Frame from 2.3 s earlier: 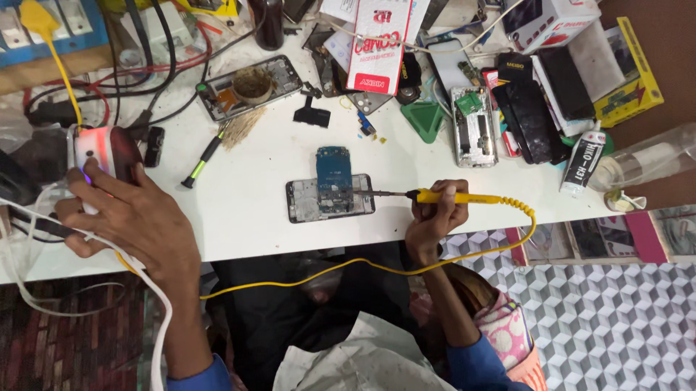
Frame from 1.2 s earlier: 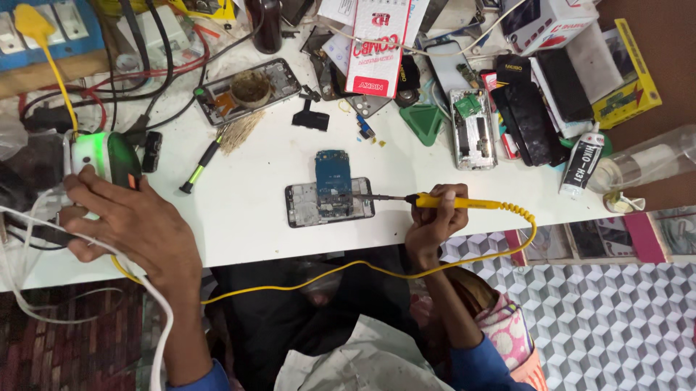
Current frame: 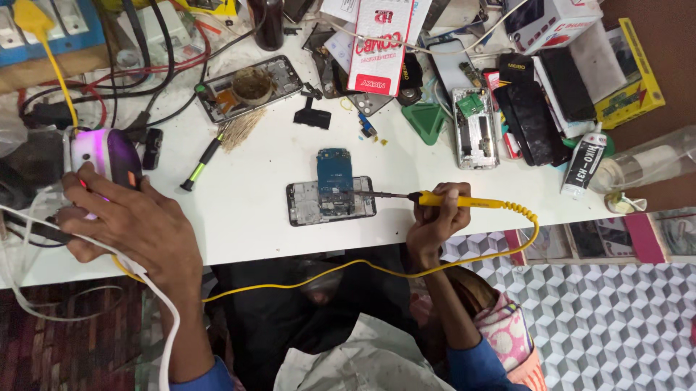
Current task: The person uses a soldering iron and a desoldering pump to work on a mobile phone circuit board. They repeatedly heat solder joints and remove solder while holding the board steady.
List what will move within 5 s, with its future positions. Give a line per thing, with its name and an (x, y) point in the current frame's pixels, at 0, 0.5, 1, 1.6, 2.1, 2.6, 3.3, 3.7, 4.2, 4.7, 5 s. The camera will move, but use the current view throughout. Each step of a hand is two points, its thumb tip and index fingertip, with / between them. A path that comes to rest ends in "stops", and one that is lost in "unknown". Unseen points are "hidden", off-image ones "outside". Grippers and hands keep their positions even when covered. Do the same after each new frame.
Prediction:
portable speaker with colored lights: (106, 176) (111, 180) (109, 177) (113, 183) (113, 189) (114, 187) (117, 190) (118, 190) (118, 188) (116, 187) (118, 193)
left hand: (150, 199)/(91, 184) (151, 197)/(93, 183) (146, 194)/(92, 183) (145, 191)/(98, 182) (152, 193)/(96, 180) (149, 198)/(97, 186) (152, 195)/(101, 188) (159, 199)/(101, 188) (157, 195)/(104, 188) (154, 192)/(103, 187) (218, 192)/(142, 198)

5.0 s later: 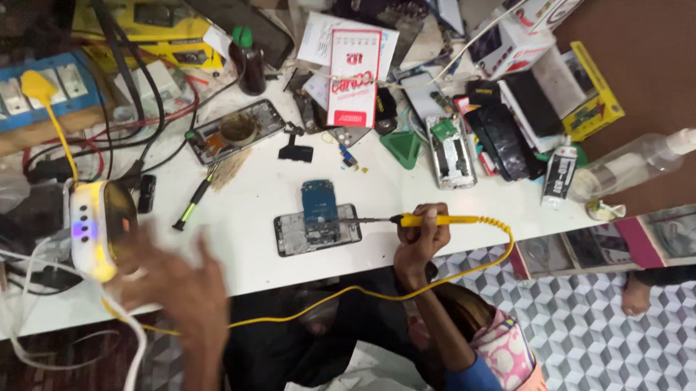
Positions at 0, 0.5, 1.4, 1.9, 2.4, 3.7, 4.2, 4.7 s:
yellow soldering iron: (413, 220) (416, 215) (425, 215) (416, 213) (413, 216) (407, 232) (399, 235) (377, 218)
black and green screwdriver: (195, 202) (195, 202) (195, 202) (199, 205) (263, 209) (281, 203) (280, 209) (283, 216)
left hand: (201, 224)/(129, 233) (302, 240)/(265, 188) (262, 225)/(259, 193) (197, 217)/(183, 220) (268, 196)/(262, 205) (283, 194)/(285, 204) (281, 202)/(284, 213) (286, 207)/(288, 218)
right hand: (435, 210)/(421, 216) (441, 203)/(427, 210) (449, 204)/(434, 212) (439, 200)/(424, 210) (435, 203)/(420, 212) (429, 220)/(416, 226) (417, 223)/(408, 232) (370, 211)/(368, 215)

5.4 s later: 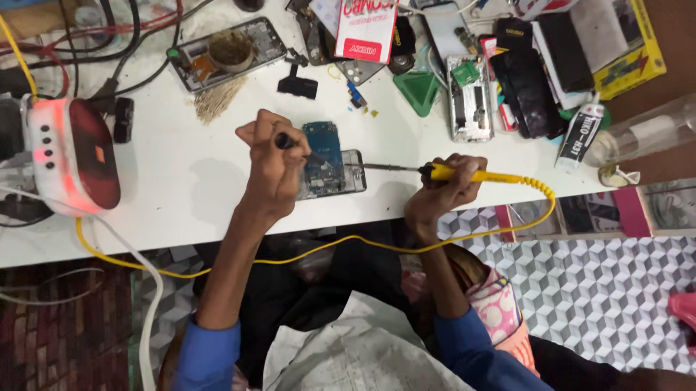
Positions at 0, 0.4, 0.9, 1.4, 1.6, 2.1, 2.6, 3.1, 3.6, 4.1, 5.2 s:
yellow soldering iron: (444, 173) (442, 178) (432, 179) (423, 181) (423, 179) (434, 186) (432, 184) (430, 177) (429, 178) (426, 183) (413, 178)
black and green screwdriver: (299, 150) (301, 150) (297, 152) (294, 150) (293, 151) (291, 149) (292, 147) (291, 154) (292, 154) (288, 154) (292, 184)
left hand: (298, 146)/(305, 153) (306, 143)/(306, 153) (302, 142)/(301, 152) (302, 139)/(301, 151) (302, 139)/(300, 150) (302, 138)/(299, 151) (301, 139)/(300, 151) (300, 140)/(297, 154) (299, 144)/(296, 159) (294, 140)/(293, 154) (304, 183)/(295, 194)
right hand: (475, 164)/(457, 168) (472, 171)/(455, 174) (464, 167)/(446, 169) (453, 175)/(441, 175) (453, 172)/(442, 177) (463, 176)/(455, 177) (462, 171)/(453, 178) (449, 172)/(445, 167) (458, 174)/(444, 170) (453, 181)/(449, 173) (436, 174)/(433, 174)

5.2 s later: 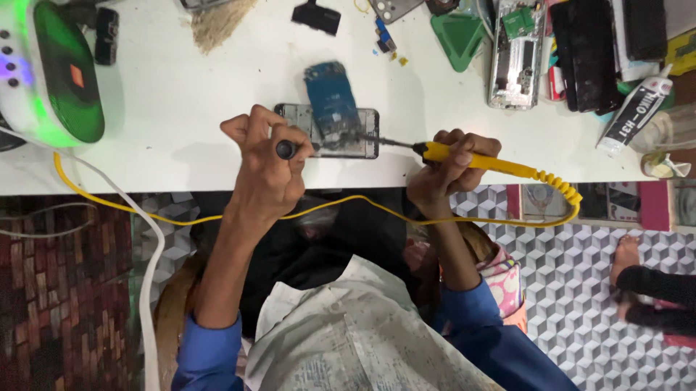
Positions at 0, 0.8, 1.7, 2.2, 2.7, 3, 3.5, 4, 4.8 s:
yellow soldering iron: (439, 152) (462, 154) (448, 160) (447, 161) (437, 163) (443, 163) (435, 163) stops
black and green screwdriver: (301, 149) (313, 93) (331, 88) (314, 94) (305, 106) (299, 114) stops
left hand: (315, 147)/(303, 157) (323, 88)/(317, 101) (342, 76)/(338, 89) (325, 83)/(322, 97) (316, 91)/(313, 110) (314, 97)/(307, 115) (311, 98)/(306, 117) stops
right hand: (468, 153)/(463, 150) (500, 152)/(487, 147) (481, 157)/(471, 151) (483, 152)/(477, 150) (459, 165)/(454, 162) (470, 164)/(463, 162) (454, 168)/(453, 164) (461, 168)/(460, 151) (462, 165)/(454, 159)

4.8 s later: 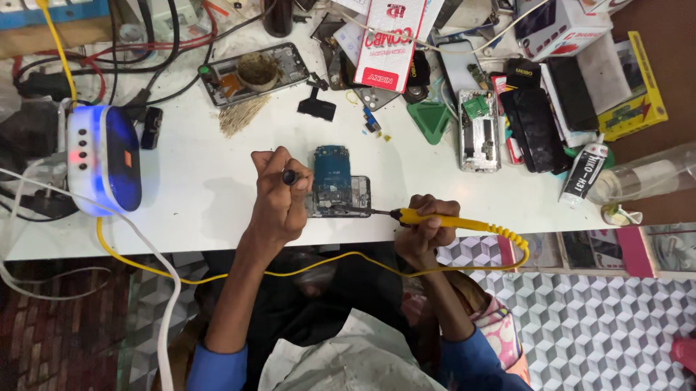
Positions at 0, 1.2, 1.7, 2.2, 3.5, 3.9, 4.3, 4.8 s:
yellow soldering iron: (414, 217) (430, 207) (425, 211) (421, 214) (422, 216) (424, 219) (416, 228) (418, 228)
right hand: (435, 220)/(429, 215) (463, 206)/(448, 202) (456, 209)/(442, 205) (446, 210)/(440, 208) (442, 214)/(435, 209) (448, 221)/(442, 213) (435, 232)/(434, 226) (441, 235)/(436, 226)

